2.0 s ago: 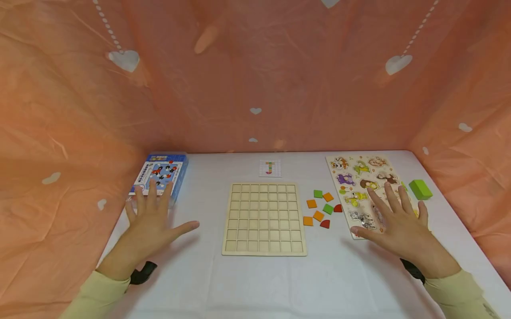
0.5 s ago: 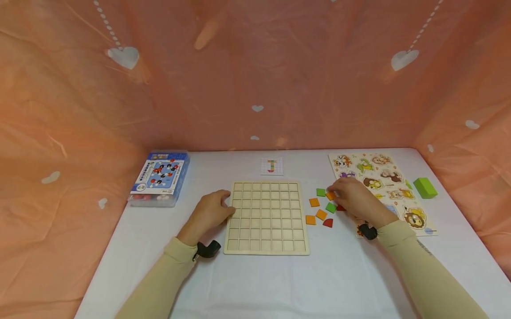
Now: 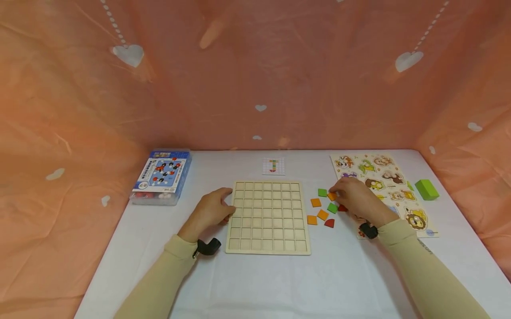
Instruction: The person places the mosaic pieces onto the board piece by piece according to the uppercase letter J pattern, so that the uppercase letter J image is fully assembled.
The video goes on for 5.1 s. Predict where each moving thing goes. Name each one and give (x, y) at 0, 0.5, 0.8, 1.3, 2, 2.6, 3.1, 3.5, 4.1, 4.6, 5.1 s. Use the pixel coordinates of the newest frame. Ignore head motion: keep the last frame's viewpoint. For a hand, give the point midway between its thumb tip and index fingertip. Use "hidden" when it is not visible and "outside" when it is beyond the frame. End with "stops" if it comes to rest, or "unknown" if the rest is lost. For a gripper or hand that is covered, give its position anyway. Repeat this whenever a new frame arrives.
orange square tile: (331, 196) (331, 196) (320, 192) (273, 192) (259, 193) stops
right hand: (329, 196) (328, 197) (317, 195) (271, 193) (256, 195) (255, 194) (264, 195) (306, 197) (323, 207) (319, 216) (321, 216)

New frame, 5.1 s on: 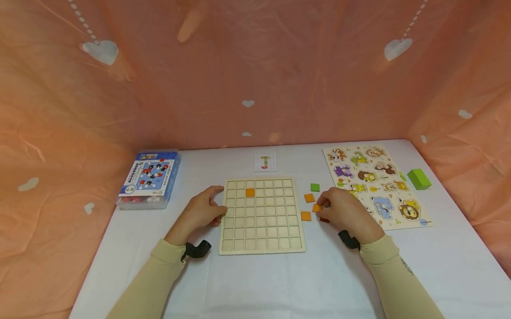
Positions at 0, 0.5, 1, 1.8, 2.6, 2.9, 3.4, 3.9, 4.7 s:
orange square tile: (316, 208) (317, 205) (290, 194) (269, 191) stops
right hand: (315, 212) (313, 208) (288, 197) (267, 193) (266, 192) (266, 192) (266, 192) (267, 193) (313, 193)

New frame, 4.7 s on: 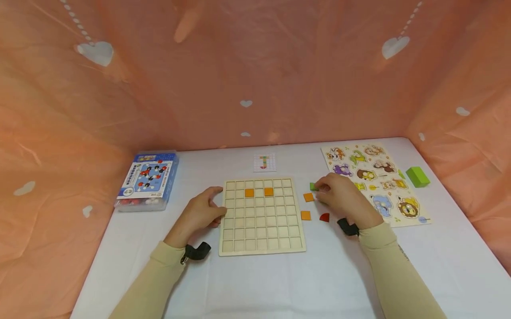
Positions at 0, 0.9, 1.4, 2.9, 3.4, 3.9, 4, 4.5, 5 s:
green square tile: hidden (326, 200) (325, 200) (258, 191) stops
right hand: (312, 192) (324, 203) (324, 203) (255, 192) (255, 194) (255, 193) (255, 193) (256, 193) (262, 188)

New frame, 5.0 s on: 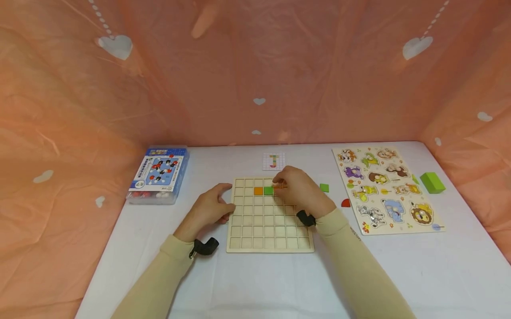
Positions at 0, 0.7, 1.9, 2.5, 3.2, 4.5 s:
orange square tile: (314, 217) (314, 217) (314, 216) (314, 216) (315, 214) (268, 199)
right hand: (271, 187) (321, 204) (313, 217) (314, 218) (316, 215) (267, 200)

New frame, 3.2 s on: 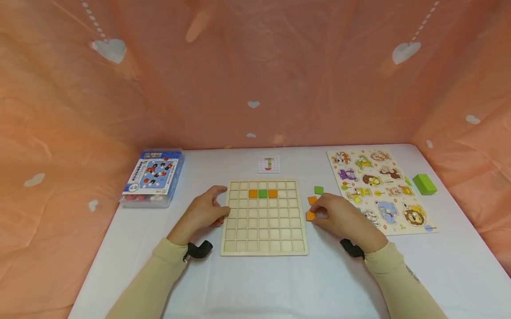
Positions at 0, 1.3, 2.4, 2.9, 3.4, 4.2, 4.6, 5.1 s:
orange square tile: (310, 216) (263, 202) stops
green square tile: (319, 190) (319, 190) (319, 190) (319, 189) (319, 189) (319, 190) (315, 189) (284, 201)
right hand: (310, 217) (262, 202) (262, 203) (289, 191) (319, 187) (318, 192) (314, 191) (283, 202)

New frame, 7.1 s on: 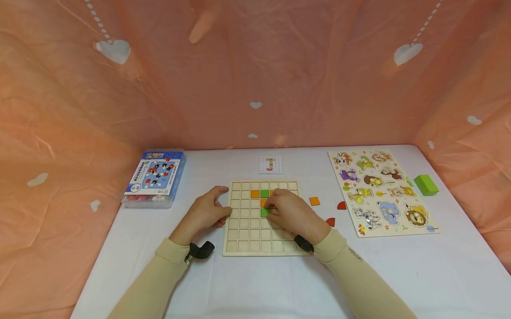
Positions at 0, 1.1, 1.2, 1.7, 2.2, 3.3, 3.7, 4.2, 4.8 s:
orange square tile: (314, 201) (314, 200) (314, 200) (314, 201) (313, 200) (270, 217) (264, 222) stops
right hand: (264, 214) (309, 201) (310, 201) (313, 201) (312, 201) (268, 220) (263, 224) stops

